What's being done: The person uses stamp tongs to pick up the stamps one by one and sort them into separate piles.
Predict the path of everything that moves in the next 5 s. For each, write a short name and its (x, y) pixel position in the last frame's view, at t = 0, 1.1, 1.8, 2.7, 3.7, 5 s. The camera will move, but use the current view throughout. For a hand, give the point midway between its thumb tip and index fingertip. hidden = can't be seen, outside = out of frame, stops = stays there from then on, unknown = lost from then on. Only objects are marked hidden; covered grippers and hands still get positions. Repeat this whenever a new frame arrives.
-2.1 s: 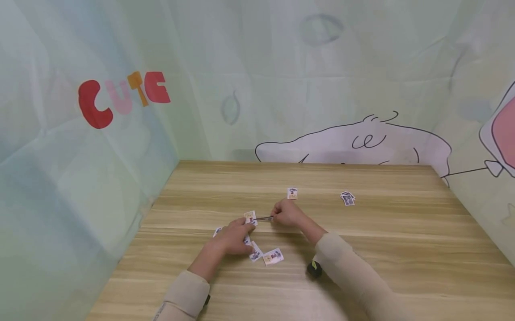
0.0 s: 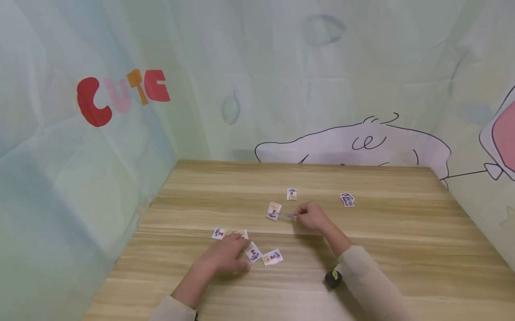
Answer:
metal stamp tongs: (289, 216) (301, 203) (308, 201) (312, 201) (305, 221) (283, 234)
white and orange illustrated stamp: (274, 210) (286, 198) (296, 195) stops
right hand: (286, 217) (298, 206) (304, 204) (309, 205) (304, 223) (282, 234)

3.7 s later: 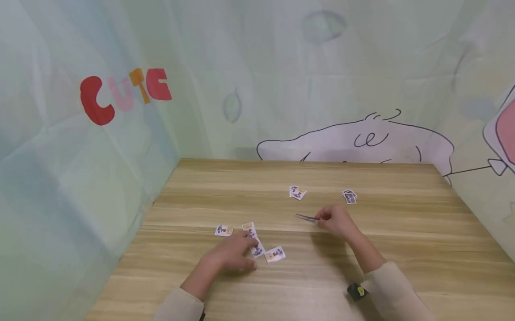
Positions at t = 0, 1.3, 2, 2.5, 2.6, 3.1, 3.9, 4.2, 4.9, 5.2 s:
metal stamp tongs: (307, 218) (285, 231) (271, 228) stops
right hand: (306, 220) (284, 231) (269, 229) (266, 229) (266, 228) (265, 228) (267, 229) (267, 228) (264, 227) (268, 226)

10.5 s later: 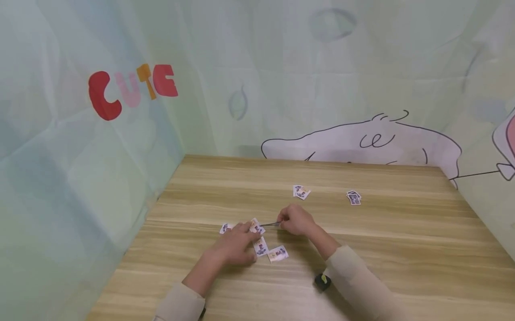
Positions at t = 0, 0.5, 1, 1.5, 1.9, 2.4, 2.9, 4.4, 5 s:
metal stamp tongs: (271, 225) (276, 221) (287, 217) (300, 212) (306, 209) (312, 203) (320, 197) (325, 197) (325, 198)
white and orange illustrated stamp: (257, 226) (260, 224) (271, 217) (284, 212) (290, 208) (297, 200) (305, 192) (311, 192) (311, 192)
left hand: (249, 244) (251, 247) (253, 246) (253, 253) (251, 255) (253, 258) stops
right hand: (271, 224) (276, 221) (286, 217) (298, 213) (304, 210) (310, 204) (316, 199) (321, 200) (322, 200)

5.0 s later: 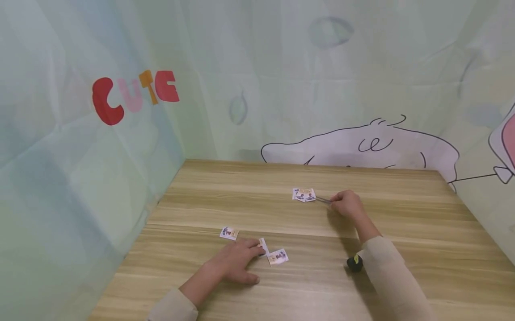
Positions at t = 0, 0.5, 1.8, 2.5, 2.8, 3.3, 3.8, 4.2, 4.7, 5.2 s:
metal stamp tongs: (324, 201) (326, 205) (305, 224) (294, 236) (288, 240) (281, 239) (278, 241) (277, 241) (276, 240) (277, 232)
right hand: (321, 203) (322, 206) (305, 226) (294, 235) (289, 238) (282, 238) (277, 240) (274, 240) (275, 237) (277, 232)

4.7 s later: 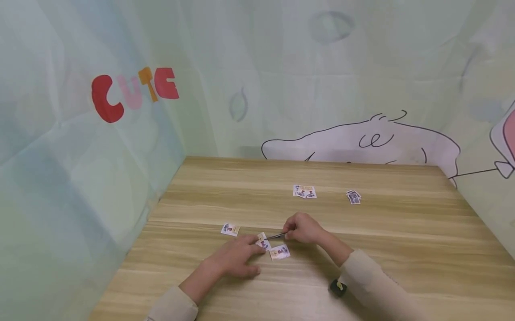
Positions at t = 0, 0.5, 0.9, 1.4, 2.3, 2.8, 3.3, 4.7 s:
metal stamp tongs: (277, 236) (278, 229) (282, 227) (293, 221) (309, 211) (316, 205) (320, 199) (323, 194)
white and orange illustrated stamp: (263, 242) (264, 234) (268, 231) (277, 222) (293, 210) (301, 204) (305, 196) (308, 193)
left hand: (253, 257) (255, 256) (259, 257) (266, 257) (269, 258) (268, 263) stops
right hand: (275, 234) (278, 229) (283, 227) (293, 221) (307, 212) (313, 206) (317, 200) (321, 197)

